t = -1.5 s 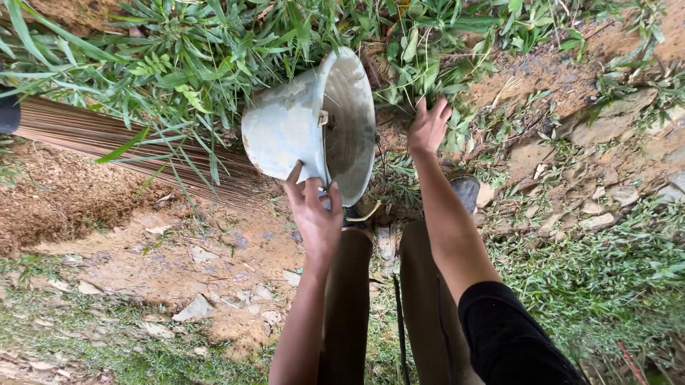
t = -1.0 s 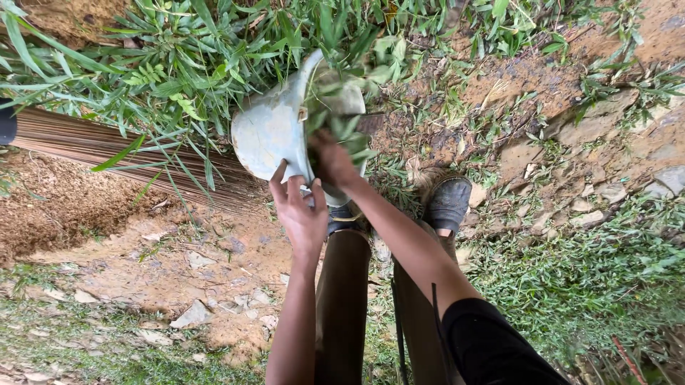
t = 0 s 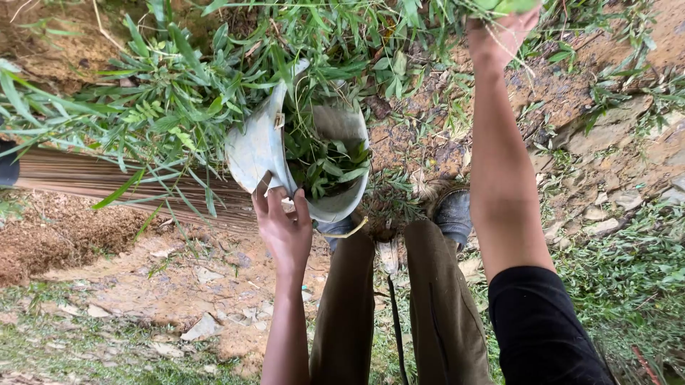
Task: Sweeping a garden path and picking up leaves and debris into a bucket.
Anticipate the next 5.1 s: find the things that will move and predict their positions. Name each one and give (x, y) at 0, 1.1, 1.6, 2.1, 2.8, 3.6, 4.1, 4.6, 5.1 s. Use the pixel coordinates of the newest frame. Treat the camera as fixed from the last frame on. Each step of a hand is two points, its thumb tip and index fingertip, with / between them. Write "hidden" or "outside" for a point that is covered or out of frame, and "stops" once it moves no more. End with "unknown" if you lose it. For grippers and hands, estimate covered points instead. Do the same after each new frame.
pale plastic bucket: (300, 144) (310, 145) (308, 142) (300, 172) (289, 179) (289, 184) (289, 198) (418, 274) (411, 264)
bunch of green leaves and weeds: (321, 155) (321, 155) (321, 155) (321, 155) (321, 155) (321, 155) (321, 155) (441, 253) (433, 255)
clump of dark leaves and debris: hidden hidden (516, 48) (366, 92) (276, 223) (276, 223) (276, 223) (378, 323) (331, 303)
left hand: (297, 190)/(287, 193) (310, 187)/(298, 188) (305, 181)/(293, 182) (268, 228)/(264, 232) (274, 232)/(267, 235) (266, 241)/(263, 245) (273, 261)/(270, 263) (349, 357)/(349, 345) (361, 336)/(352, 330)
right hand: (476, 1)/outside (481, 87)/(478, 80) (513, 49)/(541, 31) (365, 113)/(362, 62) (306, 203)/(297, 175) (354, 157)/(342, 151) (352, 174)/(350, 162) (487, 304)/(513, 245) (509, 323)/(511, 287)

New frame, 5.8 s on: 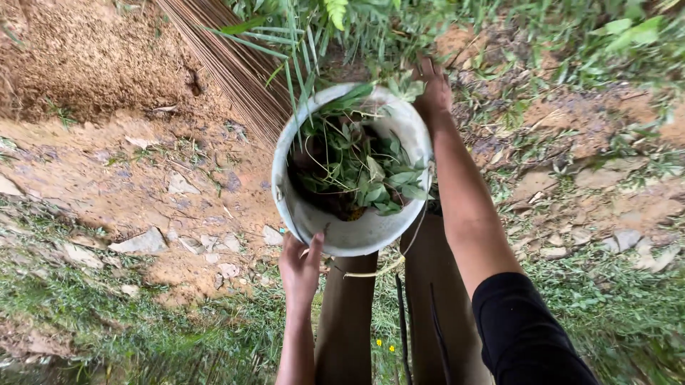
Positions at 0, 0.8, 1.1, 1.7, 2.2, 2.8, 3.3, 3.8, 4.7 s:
pale plastic bucket: (352, 169) (354, 175) (446, 136) (482, 86) (482, 86) (482, 86) (482, 86) (482, 86) hidden
bunch of green leaves and weeds: (366, 171) (361, 172) (454, 125) (496, 70) (496, 70) (496, 70) hidden hidden hidden
clump of dark leaves and debris: (334, 201) (337, 217) hidden hidden hidden hidden hidden hidden hidden
handful of grass and leaf scraps: (412, 80) (440, 168) hidden hidden hidden hidden hidden hidden hidden
left hand: (316, 237)/(315, 237) (336, 239)/(331, 238) (406, 201)/(390, 197) (352, 195)/(349, 188) (255, 204)/(273, 195) unknown
right hand: (418, 90)/(412, 57) (432, 174)/(437, 155) (480, 180)/(538, 136) (404, 49)/(429, 5) outside (94, 375)/(211, 224) unknown

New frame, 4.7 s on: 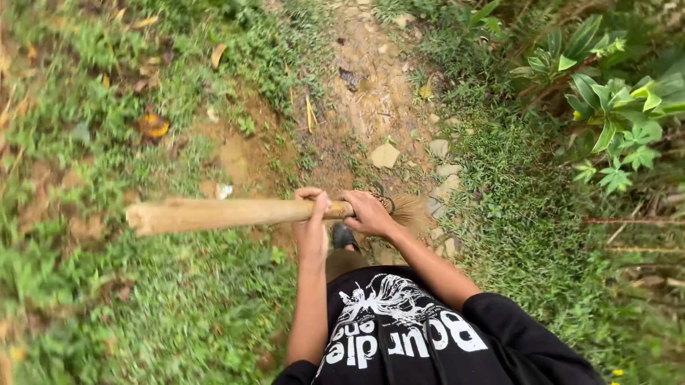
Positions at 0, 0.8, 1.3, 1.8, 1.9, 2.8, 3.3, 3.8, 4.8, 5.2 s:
stick broom with bamboo handle: (326, 210) (373, 65) outside outside outside outside outside outside outside outside
left hand: (324, 197)/(316, 195) (372, 17)/(371, 12) outside outside outside outside outside outside outside outside
right hand: (345, 216)/(343, 196) (384, 87)/(378, 72) outside outside outside outside outside outside outside outside

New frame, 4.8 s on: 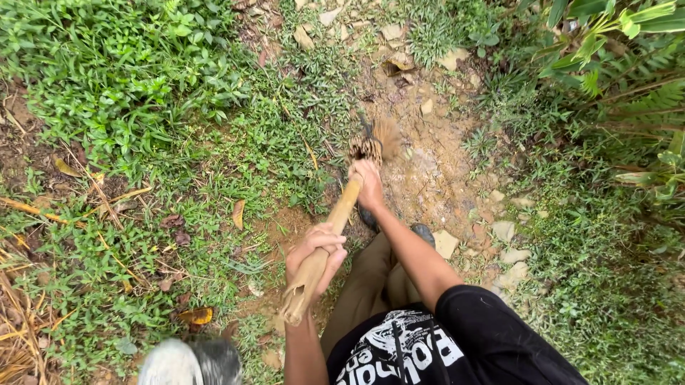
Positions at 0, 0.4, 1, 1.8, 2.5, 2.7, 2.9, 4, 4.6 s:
stick broom with bamboo handle: (351, 192) (315, 182) (335, 170) (314, 157) (276, 8) (276, 42) (279, 92) (308, 202) (249, 133)
left hand: (344, 249)/(340, 240) (299, 289)/(283, 277) (319, 214)/(316, 203) (305, 200)/(297, 188) outside outside (233, 7)/(206, 7) (295, 163)/(274, 169) (263, 196)/(250, 204)
right hand: (350, 178)/(353, 177) (317, 148)/(321, 149) (341, 155)/(345, 153) (322, 137)/(325, 141) (296, 42)/(290, 28) (303, 84)/(295, 80) (298, 110)/(290, 135) (327, 219)/(330, 211) (258, 124)/(257, 125)

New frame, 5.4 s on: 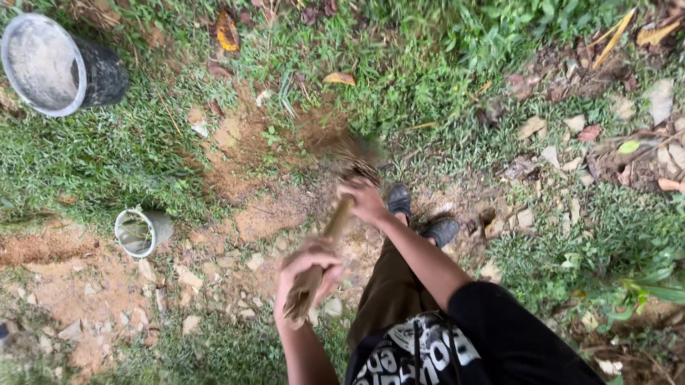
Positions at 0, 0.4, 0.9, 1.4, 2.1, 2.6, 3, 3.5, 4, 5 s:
stick broom with bamboo handle: (344, 209) (365, 228) (442, 172) (463, 209) (623, 249) (656, 169) outside outside outside outside
left hand: (342, 262)/(334, 256) (322, 324)/(318, 310) (420, 223)/(418, 213) (478, 263)/(480, 252) (662, 234)/(671, 219) outside outside outside outside outside
right hand: (333, 201)/(340, 197) (353, 220)/(364, 216) (443, 157)/(440, 153) (436, 197)/(438, 189) (573, 241)/(588, 228) (598, 153)/(609, 152) (621, 122)/(635, 125) (660, 51)/(674, 55) (623, 113)/(633, 115) outside

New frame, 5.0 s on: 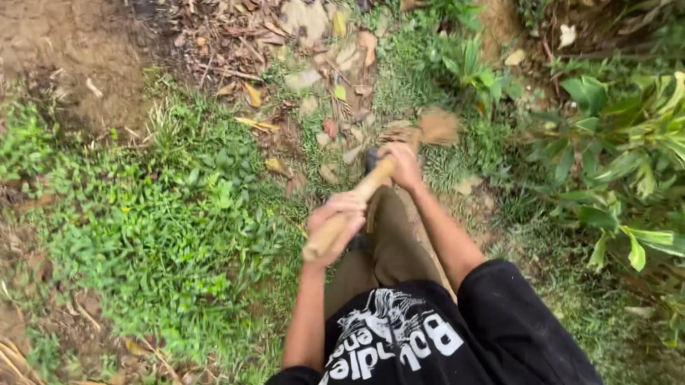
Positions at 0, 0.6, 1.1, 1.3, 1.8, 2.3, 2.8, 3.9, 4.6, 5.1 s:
stick broom with bamboo handle: (378, 176) (364, 116) (282, 101) (278, 93) (233, 82) (259, 54) (140, 46) (65, 138) (185, 147) (187, 220)
left hand: (363, 221)/(358, 210) (349, 149)/(344, 137) (320, 138)/(309, 115) (278, 151)/(255, 130) (234, 96)/(221, 73) (215, 82)/(200, 64) (114, 56)/(86, 18) outside (142, 135)/(134, 141) (81, 213)/(93, 217)
right hand: (379, 167)/(382, 159) (355, 128)/(362, 118) (278, 123)/(282, 113) (282, 109)/(291, 100) (244, 103)/(244, 97) (279, 75)/(281, 65) (170, 82)/(174, 72) (159, 153)/(142, 153) (228, 154)/(223, 153) (258, 220)/(248, 216)

